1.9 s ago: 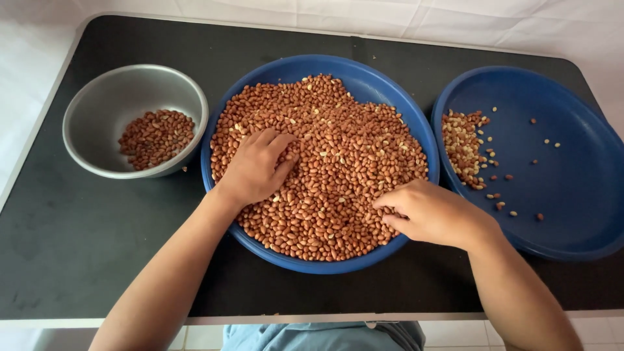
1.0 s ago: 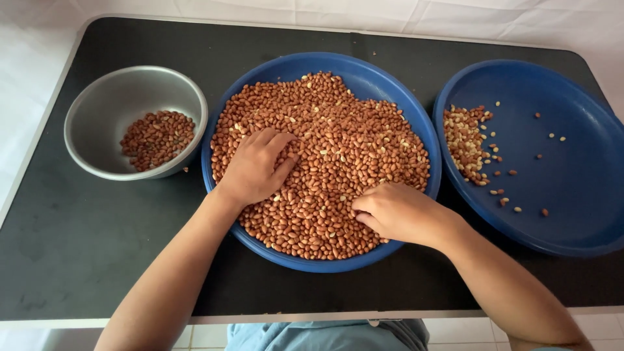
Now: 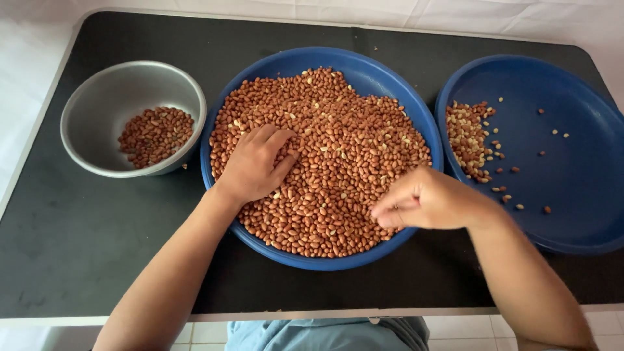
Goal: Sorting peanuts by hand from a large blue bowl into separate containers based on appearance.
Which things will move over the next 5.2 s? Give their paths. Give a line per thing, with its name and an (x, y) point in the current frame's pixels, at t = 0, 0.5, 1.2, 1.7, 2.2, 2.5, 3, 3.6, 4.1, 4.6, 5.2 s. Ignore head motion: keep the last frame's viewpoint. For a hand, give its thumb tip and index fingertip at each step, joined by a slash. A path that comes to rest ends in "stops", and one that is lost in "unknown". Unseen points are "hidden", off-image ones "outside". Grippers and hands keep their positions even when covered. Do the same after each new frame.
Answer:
handful of red-skinned peanuts: hidden hidden hidden (330, 158) (325, 149) (323, 137) (326, 149) (326, 150) hidden hidden hidden
left hand: (292, 154)/(293, 134) (295, 155)/(292, 135) (298, 155)/(292, 136) (328, 202)/(301, 116) (306, 171)/(317, 120) (303, 140)/(304, 89) (315, 173)/(318, 121) (331, 190)/(312, 117) (292, 145)/(298, 116) (295, 131)/(304, 115) (277, 108)/(285, 99)
right hand: (378, 219)/(373, 221) (433, 177)/(433, 188) (595, 45)/(533, 28) (341, 210)/(360, 116) (332, 166)/(329, 127) (346, 146)/(340, 103) (339, 172)/(330, 125) (329, 187)/(334, 108) (346, 155)/(331, 124) (360, 144)/(343, 132) (328, 156)/(321, 153)

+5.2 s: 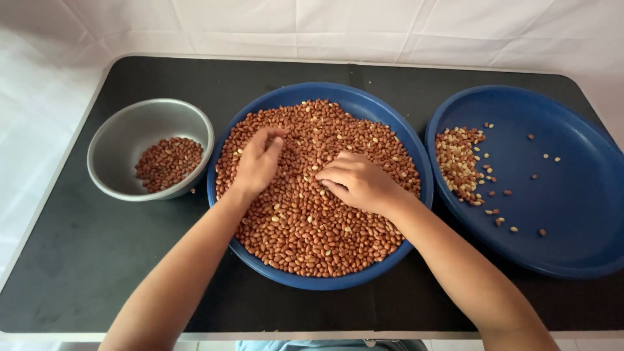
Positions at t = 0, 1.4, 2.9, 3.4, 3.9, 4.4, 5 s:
small bunch of pale peanuts: hidden hidden hidden hidden hidden (345, 174) (382, 152)
left hand: (277, 138)/(285, 130) (291, 154)/(293, 146) (292, 158)/(294, 150) stops
right hand: (323, 181)/(316, 178) (326, 191)/(322, 188) (337, 189)/(333, 186) (346, 196)/(342, 187) (342, 193)/(336, 186) (346, 181)/(344, 175) (381, 135)/(373, 139)

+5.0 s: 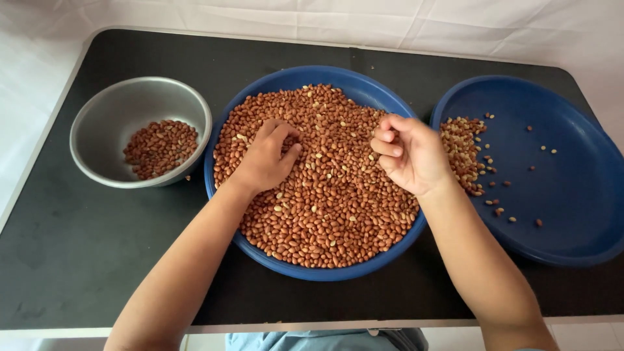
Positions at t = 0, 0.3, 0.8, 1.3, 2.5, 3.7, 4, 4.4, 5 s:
left hand: (298, 145)/(297, 136) (297, 144)/(296, 136) (297, 144)/(297, 136) (296, 144)/(297, 135) (298, 145)/(296, 137) (298, 147)/(296, 137) (311, 147)/(301, 136) (306, 184)/(311, 132) (308, 153)/(300, 130)
right hand: (392, 122)/(383, 126) (363, 218)/(349, 204) (349, 203)/(345, 209) (388, 165)/(378, 169) (320, 210)/(315, 208) (385, 166)/(381, 164) (361, 182)/(357, 178) (336, 187)/(330, 181) (400, 168)/(399, 168)

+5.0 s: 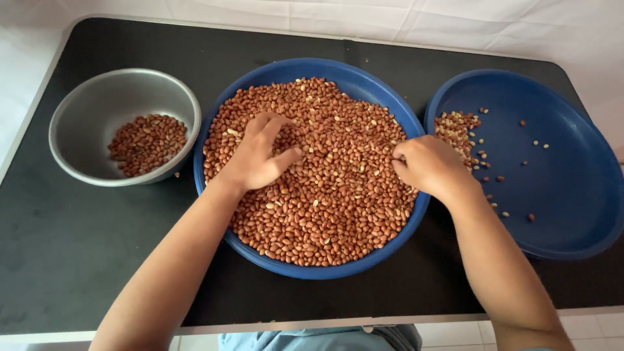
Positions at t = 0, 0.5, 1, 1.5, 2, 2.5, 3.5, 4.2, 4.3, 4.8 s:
left hand: (302, 150)/(293, 125) (307, 177)/(300, 126) (281, 156)/(297, 128) (302, 144)/(298, 134) (301, 143)/(296, 137) (282, 138)/(267, 154) (290, 141)/(284, 128) stops
right hand: (395, 164)/(394, 164) (359, 199)/(342, 185) (341, 225)/(333, 198) (354, 192)/(346, 186) (383, 209)/(368, 202) (367, 216)/(356, 212) (333, 229)/(323, 220) (369, 185)/(358, 181) (375, 169)/(359, 163) (340, 223)/(331, 216)

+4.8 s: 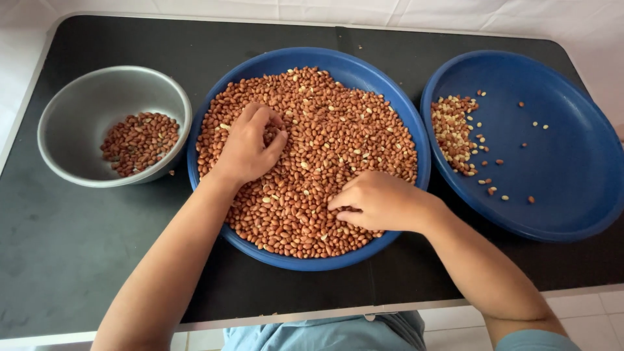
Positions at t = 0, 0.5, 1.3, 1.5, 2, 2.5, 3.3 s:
left hand: (284, 134)/(279, 124) (283, 134)/(280, 125) (282, 133)/(278, 121) (282, 131)/(277, 118) (283, 133)/(278, 122) (288, 135)/(281, 119) (321, 200)/(307, 110)
right hand: (337, 213)/(328, 207) (374, 150)/(362, 145) (397, 103)/(369, 109) (398, 102)/(380, 114) (473, 72)/(473, 105) (556, 52)/(527, 36) (358, 187)/(335, 124)

